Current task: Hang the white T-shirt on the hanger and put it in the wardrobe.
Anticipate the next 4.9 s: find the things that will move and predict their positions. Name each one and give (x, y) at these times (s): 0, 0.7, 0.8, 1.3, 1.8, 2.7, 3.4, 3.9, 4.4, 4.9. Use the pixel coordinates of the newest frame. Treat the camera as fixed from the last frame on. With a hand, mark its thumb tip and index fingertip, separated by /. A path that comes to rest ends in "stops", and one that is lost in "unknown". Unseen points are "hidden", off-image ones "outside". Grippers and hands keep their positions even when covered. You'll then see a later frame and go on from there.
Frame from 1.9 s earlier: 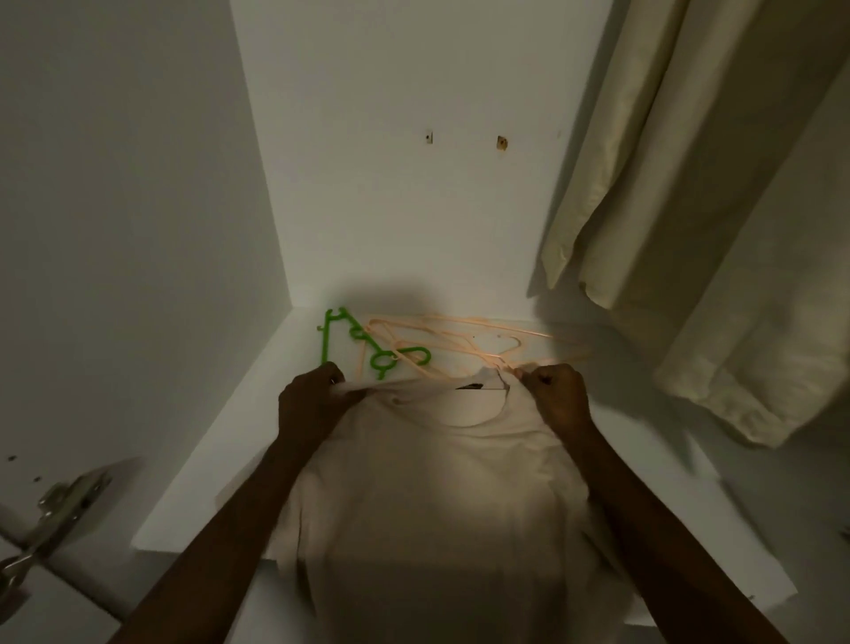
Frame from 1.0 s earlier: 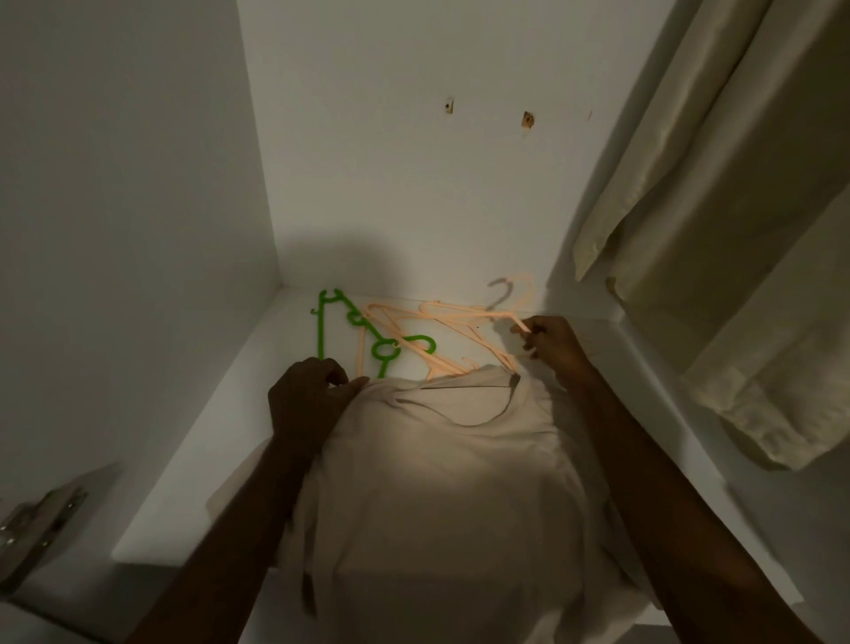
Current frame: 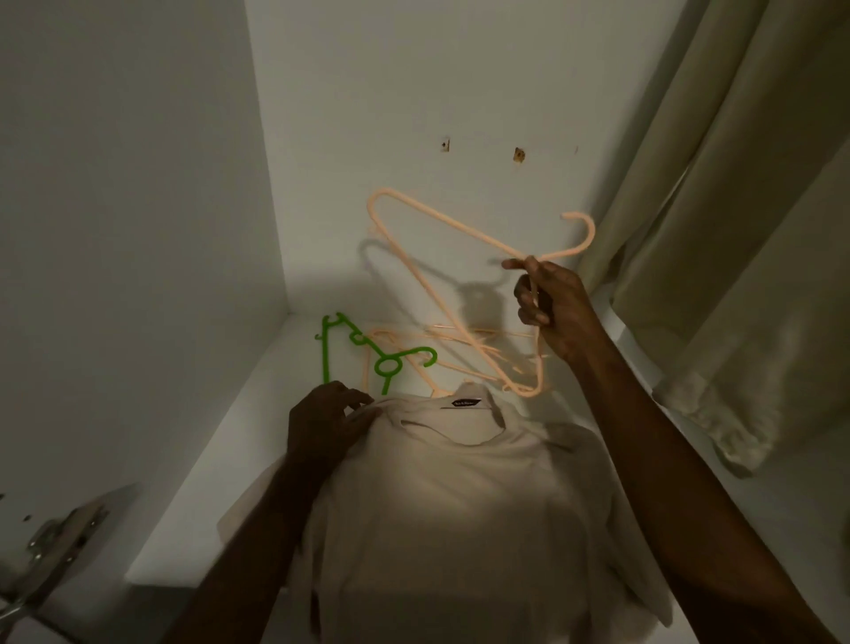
white T-shirt: (452, 531) (456, 542) (460, 539) (457, 530) (455, 532) (464, 522) (459, 537) (459, 548) (448, 542) (448, 550)
peach plastic hanger: (478, 285) (475, 295) (470, 303) (463, 303) (461, 338) (526, 378) (464, 394) (460, 404) (445, 386) (453, 387)
left hand: (378, 403)/(368, 403) (420, 413)/(399, 402) (410, 401)/(399, 398) (409, 379)/(405, 385) (406, 369)/(418, 351) (418, 361)/(429, 350) (405, 370)/(399, 370) (392, 429)/(387, 411) (350, 408)/(349, 399) (363, 423)/(358, 408)
right hand: (527, 261)/(505, 267) (525, 273)/(502, 281) (519, 276)/(498, 285) (507, 277)/(487, 288) (494, 293)/(478, 310) (530, 364)/(535, 372) (476, 406)/(474, 399) (529, 435)/(522, 419) (536, 448)/(545, 434) (547, 451)/(544, 438)

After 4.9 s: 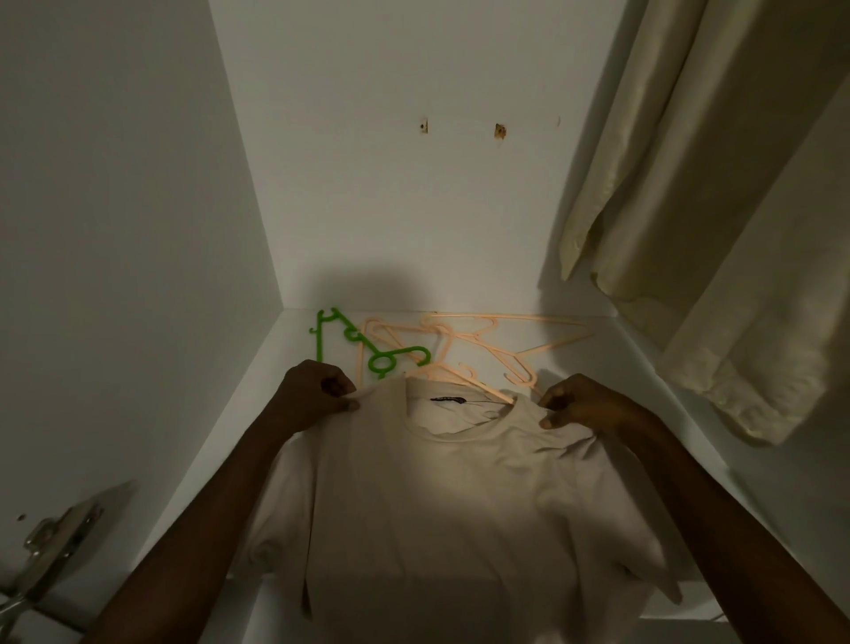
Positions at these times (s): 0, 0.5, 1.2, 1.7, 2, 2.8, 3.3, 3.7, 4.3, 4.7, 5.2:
white T-shirt: (445, 531) (449, 530) (454, 529) (443, 535) (451, 562) (725, 622) outside (845, 72) outside outside outside
peach plastic hanger: (442, 372) (458, 364) (465, 350) (485, 308) (573, 250) hidden hidden hidden hidden hidden hidden
left hand: (357, 412)/(350, 397) (362, 419)/(352, 403) (378, 383)/(373, 380) (331, 345)/(326, 334) (313, 293)/(312, 291) outside/(274, 15) outside outside outside outside outside
right hand: (542, 430)/(538, 417) (561, 422)/(565, 411) (559, 410)/(565, 401) (628, 371)/(622, 377) (799, 377)/(770, 358) unknown

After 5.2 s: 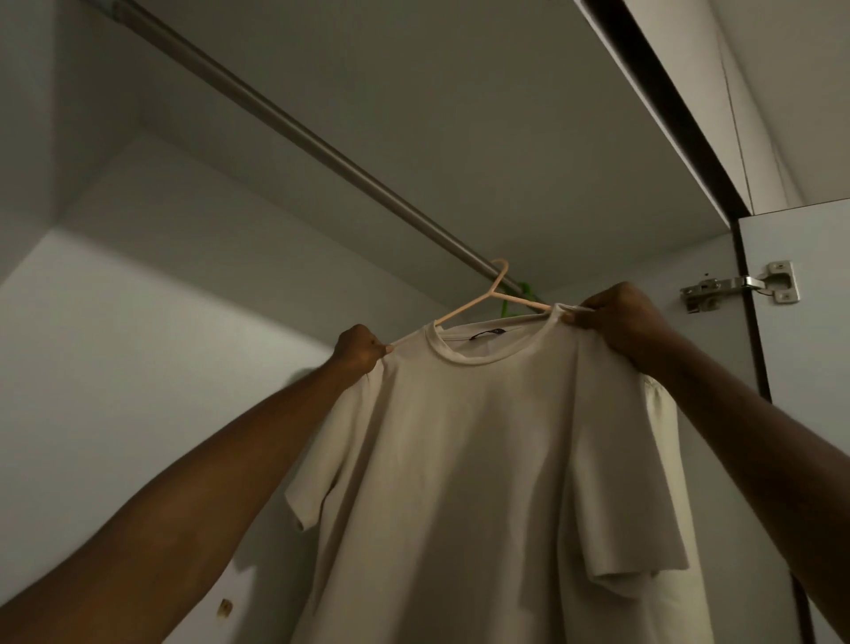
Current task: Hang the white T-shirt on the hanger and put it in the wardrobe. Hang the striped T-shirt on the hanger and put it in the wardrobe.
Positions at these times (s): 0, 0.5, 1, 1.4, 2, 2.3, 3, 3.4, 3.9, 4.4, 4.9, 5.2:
white T-shirt: (471, 511) (488, 507) (469, 511) (464, 525) (490, 546) (501, 551) (478, 613) stops
peach plastic hanger: (493, 299) (498, 309) (494, 307) (494, 311) (505, 324) (506, 324) (527, 336) hidden hidden hidden hidden hidden
left hand: (392, 352)/(370, 359) (398, 371)/(381, 384) (389, 363)/(372, 371) (477, 376)/(443, 333) (508, 388)/(477, 339) (503, 386)/(462, 341) (423, 554)/(386, 471) outside unknown
right hand: (564, 317)/(577, 332) (575, 319)/(590, 335) (577, 337)/(585, 343) (590, 356)/(586, 335) (606, 366)/(593, 345) (600, 367)/(606, 348) (539, 583)/(541, 503) outside unknown

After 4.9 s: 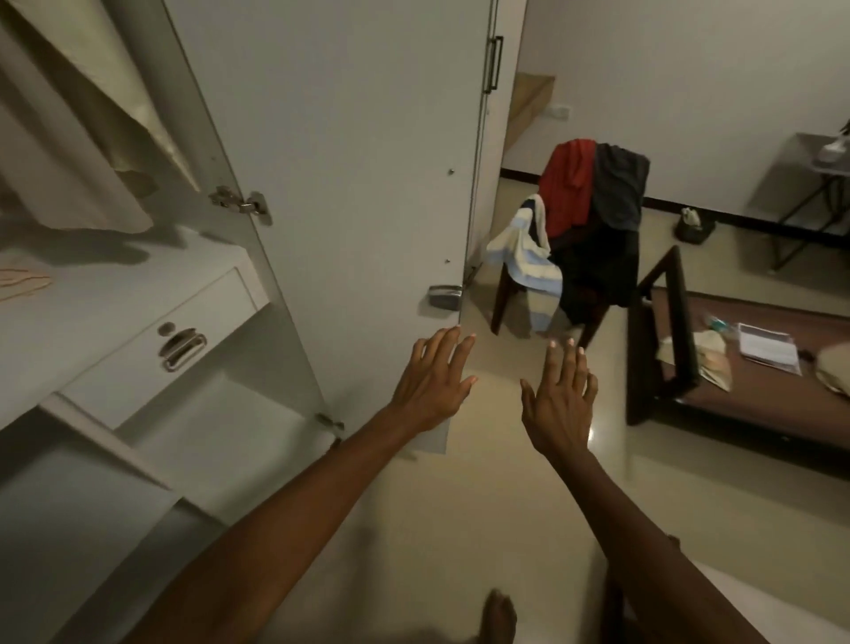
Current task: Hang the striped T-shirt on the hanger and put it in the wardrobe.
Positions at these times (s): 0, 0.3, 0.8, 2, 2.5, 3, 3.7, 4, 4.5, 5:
blue and white striped T-shirt: (529, 263) (529, 263) (529, 263) (529, 263) (529, 263) (527, 260) (529, 247) (532, 226) (537, 215) (529, 195)
left hand: (473, 379)/(466, 341) (537, 358)/(528, 320) (559, 304)/(544, 276) (538, 207)/(523, 200) (536, 181)/(522, 184) (517, 193)/(505, 198) (516, 189)/(509, 191) (524, 174)/(523, 163) (529, 165)/(527, 162) (541, 138)/(527, 135)
right hand: (528, 381)/(558, 350) (587, 367)/(615, 343) (619, 316)/(642, 296) (570, 199)/(582, 192) (560, 187)/(569, 184) (544, 208)/(548, 210) (538, 189)/(538, 188) (539, 166)/(539, 168) (553, 160)/(557, 151) (553, 139)/(547, 131)

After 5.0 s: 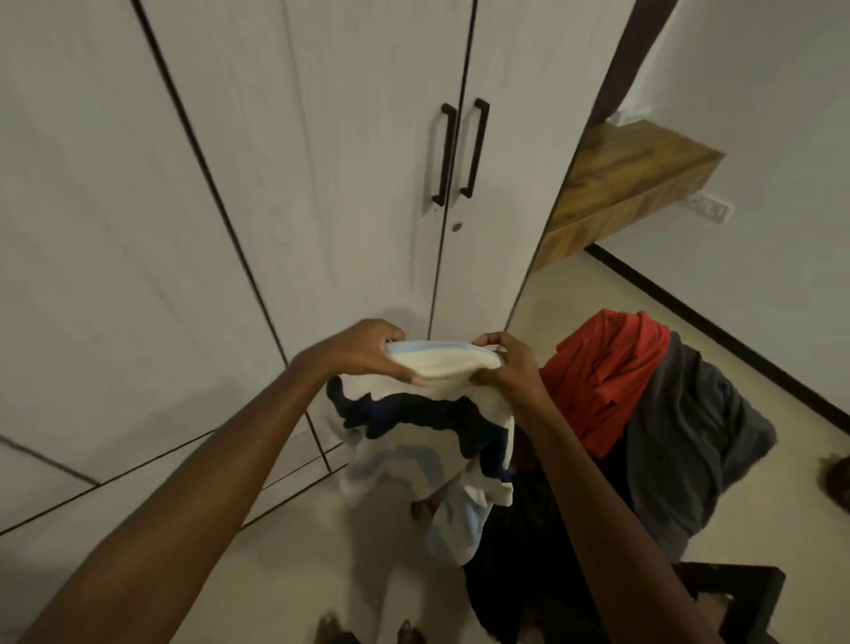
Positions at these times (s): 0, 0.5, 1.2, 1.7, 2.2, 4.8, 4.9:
blue and white striped T-shirt: (432, 432) (276, 485) outside outside outside hidden outside
left hand: (420, 385)/(392, 365) (168, 457)/(138, 476) unknown
right hand: (472, 385)/(477, 355) (268, 439)/(265, 424) outside unknown

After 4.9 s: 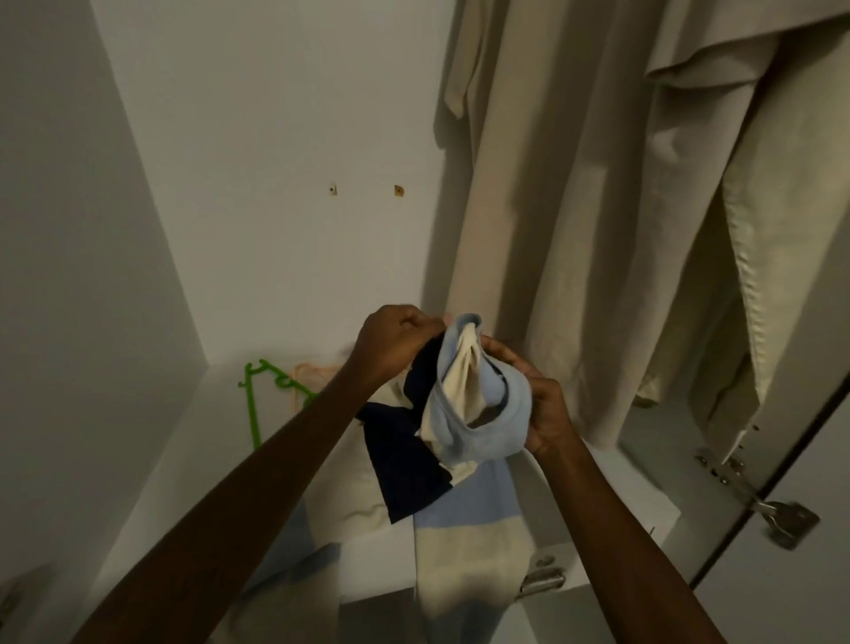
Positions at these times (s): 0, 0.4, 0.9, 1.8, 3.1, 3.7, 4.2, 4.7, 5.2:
blue and white striped T-shirt: (414, 471) (419, 475) (418, 482) (424, 460) (553, 406) (556, 431) (538, 450) (484, 484) (498, 561)
left hand: (449, 334)/(438, 345) (456, 385)/(452, 374) (487, 376)/(491, 361) (511, 293)/(502, 309) (456, 161)/(436, 191) (348, 103)/(247, 140) (159, 249)/(217, 208) (149, 174)/(74, 213) outside/(110, 198)
right hand: (484, 357)/(473, 341) (528, 364)/(511, 335) (501, 370)/(502, 354) (505, 387)/(518, 390) (642, 155)/(618, 189) (846, 156)/(818, 134) outside outside outside

